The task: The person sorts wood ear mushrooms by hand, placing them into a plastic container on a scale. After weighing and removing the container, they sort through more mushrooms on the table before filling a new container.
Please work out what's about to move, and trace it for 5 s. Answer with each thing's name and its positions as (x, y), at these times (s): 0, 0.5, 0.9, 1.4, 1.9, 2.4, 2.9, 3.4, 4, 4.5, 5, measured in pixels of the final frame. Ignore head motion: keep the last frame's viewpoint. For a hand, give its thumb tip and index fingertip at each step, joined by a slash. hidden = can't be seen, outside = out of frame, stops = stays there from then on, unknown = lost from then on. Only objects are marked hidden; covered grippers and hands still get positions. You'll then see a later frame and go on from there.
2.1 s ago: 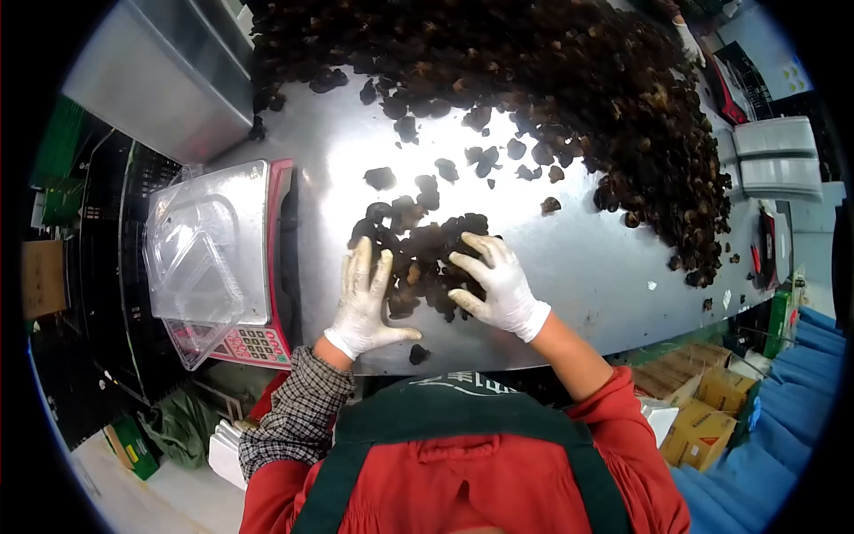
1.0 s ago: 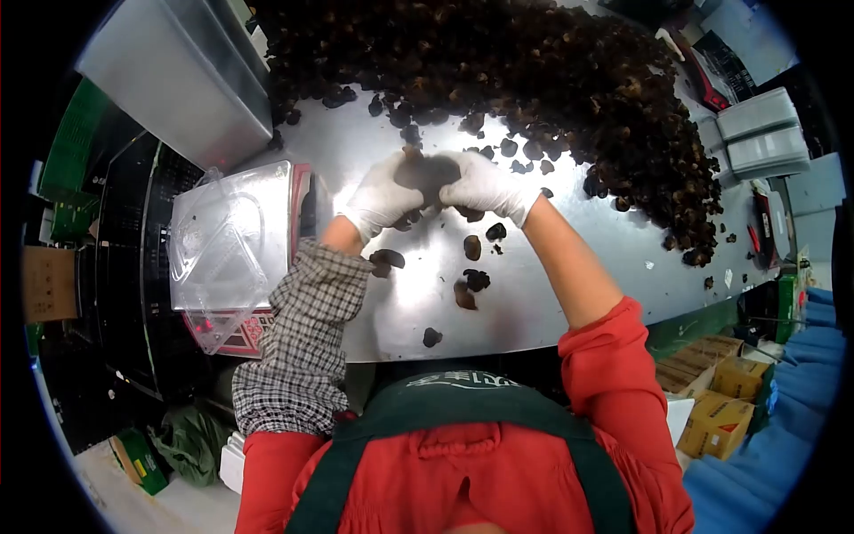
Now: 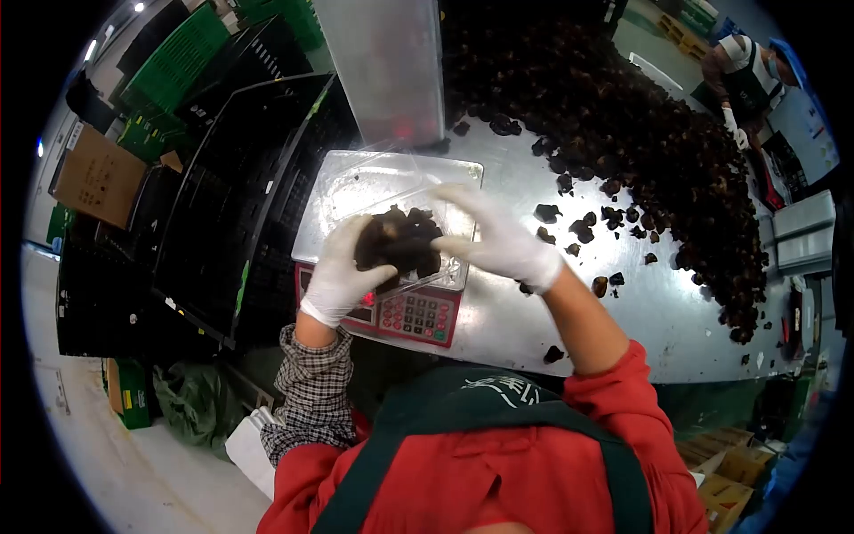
clear plastic clamshell container: (394, 234) (394, 234) (394, 234) (394, 234) (394, 234) (394, 234) (394, 234) (394, 234) (380, 228) (400, 255) (354, 216)
large handful of wood ear mushrooms: (399, 244) (391, 249) (391, 249) (391, 249) (391, 249) (391, 249) (391, 249) (391, 249) (391, 249) (394, 252) (347, 217)
few wood ear mushroom pieces: hidden (596, 355) (593, 333) (576, 317) (518, 252) hidden hidden hidden hidden hidden hidden
few wood ear mushroom pieces: hidden hidden hidden hidden hidden (500, 232) (536, 254) (337, 216) hidden hidden hidden
left hand: (390, 272)/(371, 214) (288, 268)/(276, 251) (251, 296)/(242, 283) unknown
right hand: (439, 243)/(438, 192) (539, 363)/(547, 332) (591, 322)/(596, 309) (579, 311)/(584, 294) (520, 241)/(520, 245) (464, 163)/(461, 151) (539, 265)/(539, 252) (348, 234)/(350, 213) (441, 97)/(407, 124) (457, 254)/(458, 253) (421, 236)/(429, 227)

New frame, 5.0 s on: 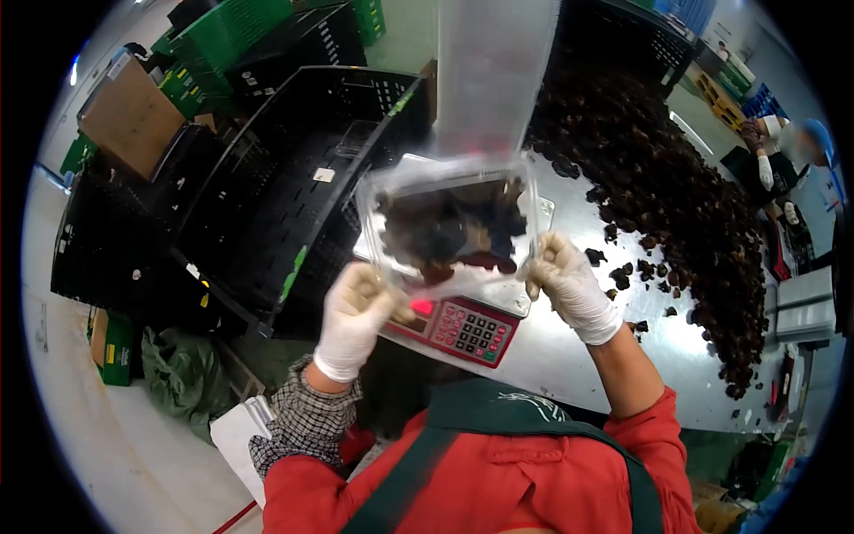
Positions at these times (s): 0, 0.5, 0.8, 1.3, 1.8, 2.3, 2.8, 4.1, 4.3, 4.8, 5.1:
clear plastic clamshell container: (450, 227) (296, 141) (324, 161) hidden hidden hidden hidden hidden hidden hidden hidden
clear plastic clamshell container: hidden hidden hidden hidden hidden (461, 189) (474, 224) stops
large handful of wood ear mushrooms: (450, 227) (296, 142) hidden hidden hidden hidden hidden hidden hidden hidden hidden
small bunch of wood ear mushrooms: hidden hidden hidden hidden hidden hidden (616, 273) (618, 242) (591, 278) (591, 271) (486, 230)
small bunch of wood ear mushrooms: hidden hidden hidden hidden hidden hidden hidden (658, 266) (628, 289) (599, 289) (534, 236)
left hand: (393, 293)/(385, 281) (265, 138)/(258, 147) (324, 183)/(320, 177) outside outside (479, 260)/(474, 258) (611, 344)/(614, 322) (623, 247)/(622, 246) (592, 278)/(591, 270) (600, 276)/(597, 271) (504, 219)/(500, 208)
right hand: (529, 262)/(534, 255) (594, 246)/(593, 227) (651, 392)/(647, 390) (575, 382)/(570, 389) (578, 385)/(575, 387) (639, 354)/(654, 340) (651, 352)/(664, 332) (670, 264)/(667, 256) (646, 289)/(645, 279) (616, 293)/(613, 286) (577, 249)/(567, 236)

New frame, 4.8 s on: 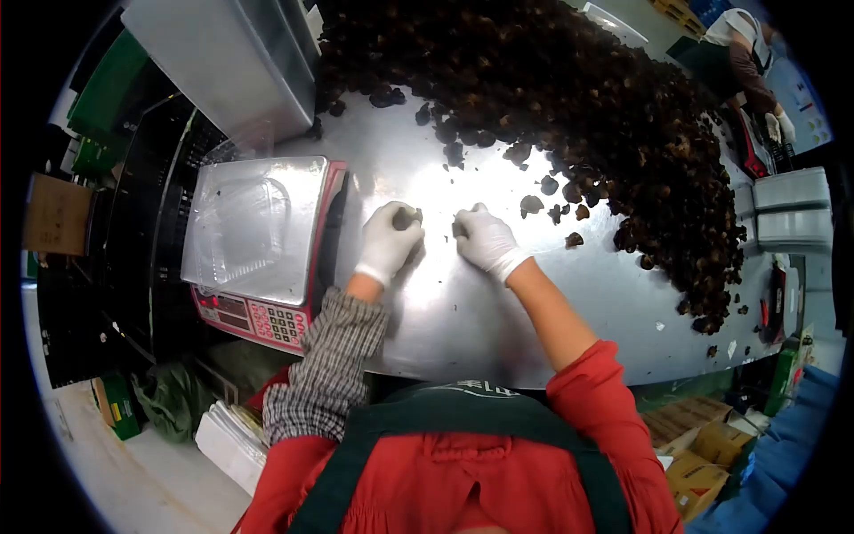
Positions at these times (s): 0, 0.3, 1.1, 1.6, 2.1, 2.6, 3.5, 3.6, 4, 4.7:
small bunch of wood ear mushrooms: (406, 219) (199, 247) (228, 248) (228, 248) (228, 248) (228, 248) hidden hidden hidden hidden
small bunch of wood ear mushrooms: (460, 228) (287, 214) (253, 222) (253, 222) (253, 222) (253, 222) hidden hidden hidden hidden
small bunch of wood ear mushrooms: hidden hidden (599, 200) (564, 214) (567, 169) (523, 177) (233, 235) stops
left hand: (413, 224)/(411, 217) (199, 234)/(195, 224) (404, 294)/(388, 258) (476, 278)/(458, 234) (482, 260)/(471, 222) (509, 165)/(525, 168) (297, 242)/(290, 214) (319, 232)/(317, 205) (219, 230)/(201, 204) (481, 195)/(476, 161)
right hand: (461, 236)/(458, 227) (266, 237)/(262, 221) (590, 203)/(589, 197) (558, 217)/(562, 205) (556, 174)/(558, 167) (524, 189)/(530, 176) (466, 114)/(466, 117) (457, 122)/(455, 123) (509, 185)/(524, 151) (483, 197)/(488, 158)

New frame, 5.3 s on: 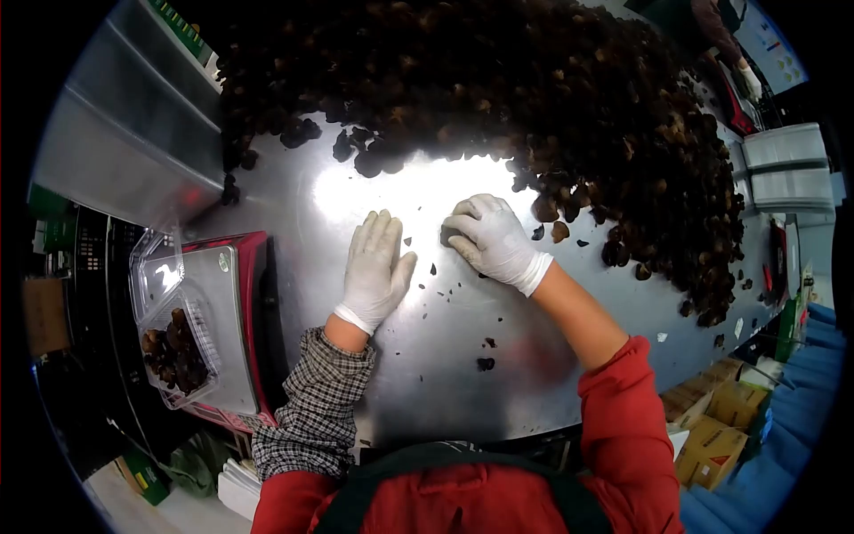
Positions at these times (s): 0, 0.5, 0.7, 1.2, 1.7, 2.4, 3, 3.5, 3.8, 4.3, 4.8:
mushroom scraps: (448, 235) (490, 288) (493, 284) (529, 286) (541, 328) (549, 357) (549, 357) (573, 377) hidden hidden hidden
left hand: (408, 257)/(393, 219) (464, 323)/(462, 274) (495, 314)/(485, 253) (543, 301)/(539, 239) (528, 376)/(545, 323) (383, 375)/(378, 303) (404, 336)/(393, 273) (443, 314)/(431, 270) unknown
right hand: (454, 241)/(453, 216) (503, 298)/(493, 266) (511, 268)/(516, 233) (553, 300)/(559, 272) (551, 346)/(551, 317) (474, 417)/(481, 384) (416, 385)/(455, 348) (452, 342)/(502, 306) (565, 388)/(602, 381) (563, 394)/(600, 388) (564, 362)/(603, 353)

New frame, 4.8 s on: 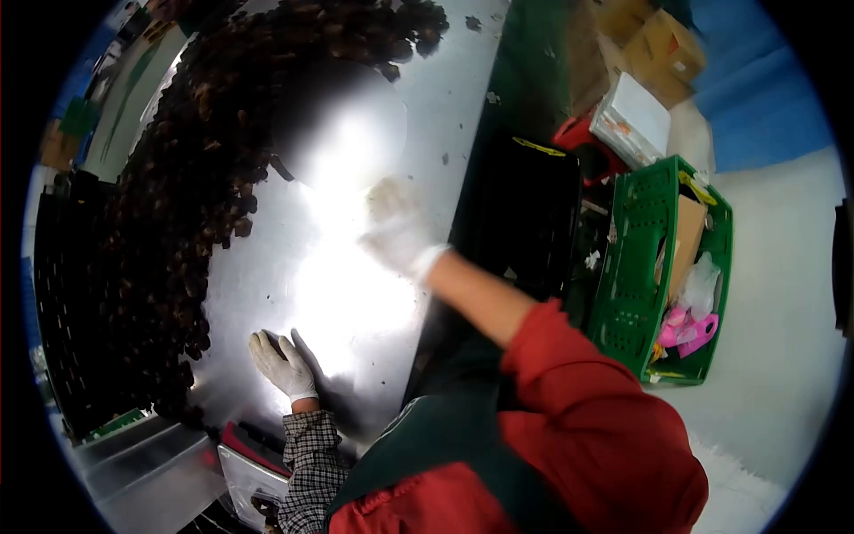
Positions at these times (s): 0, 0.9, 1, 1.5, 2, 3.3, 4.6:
loose batch of wood ear mushrooms: hidden hidden hidden hidden (147, 258) (189, 294) (235, 313)
left hand: (283, 339)/(261, 332) (402, 239)/(362, 210) (491, 244)/(468, 186) (362, 281)/(324, 246) (146, 301)/(122, 302) (178, 314)/(163, 313) (232, 340)/(214, 338)
right hand: (367, 241)/(373, 195) (472, 112)/(489, 80) (458, 93)/(469, 57) (303, 221)/(284, 192) (130, 222)/(119, 209) (171, 255)/(162, 251) (409, 172)/(399, 173)

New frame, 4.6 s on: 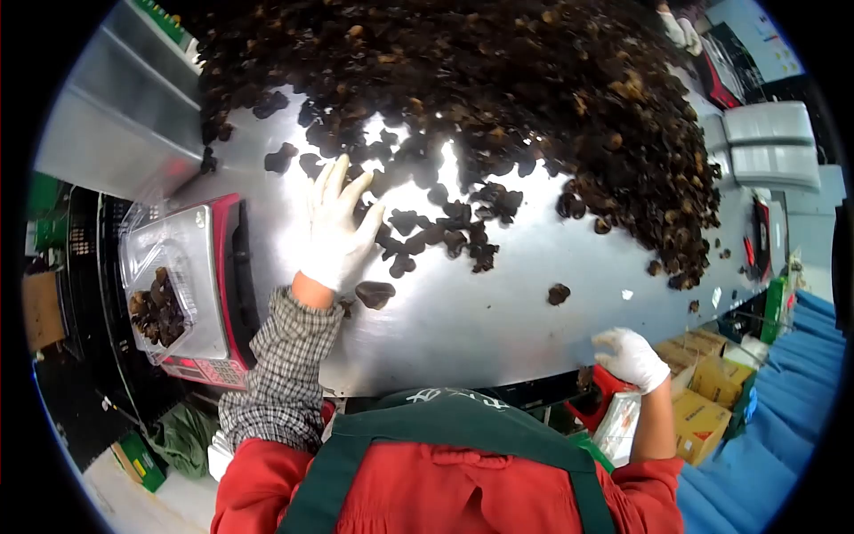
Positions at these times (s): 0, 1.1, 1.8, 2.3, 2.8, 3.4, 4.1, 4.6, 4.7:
loose batch of wood ear mushrooms: (434, 227) (376, 269) (390, 289) (390, 289) (390, 289) (390, 289) (396, 288) (410, 275) (410, 275)
left hand: (377, 206)/(368, 176) (337, 261)/(330, 242) (391, 215)/(388, 217) (491, 419)/(497, 408) (426, 403)/(435, 394) (486, 453)/(508, 445) (340, 252)/(308, 208) (407, 187)/(389, 135) (427, 166)/(408, 112)
right hand: (598, 351)/(594, 339) (435, 250)/(434, 237) (408, 220)/(405, 213) (508, 300)/(511, 295) (364, 301)/(356, 293) (535, 391)/(541, 392) (431, 227)/(443, 187) (471, 160)/(488, 123) (472, 149)/(489, 116)

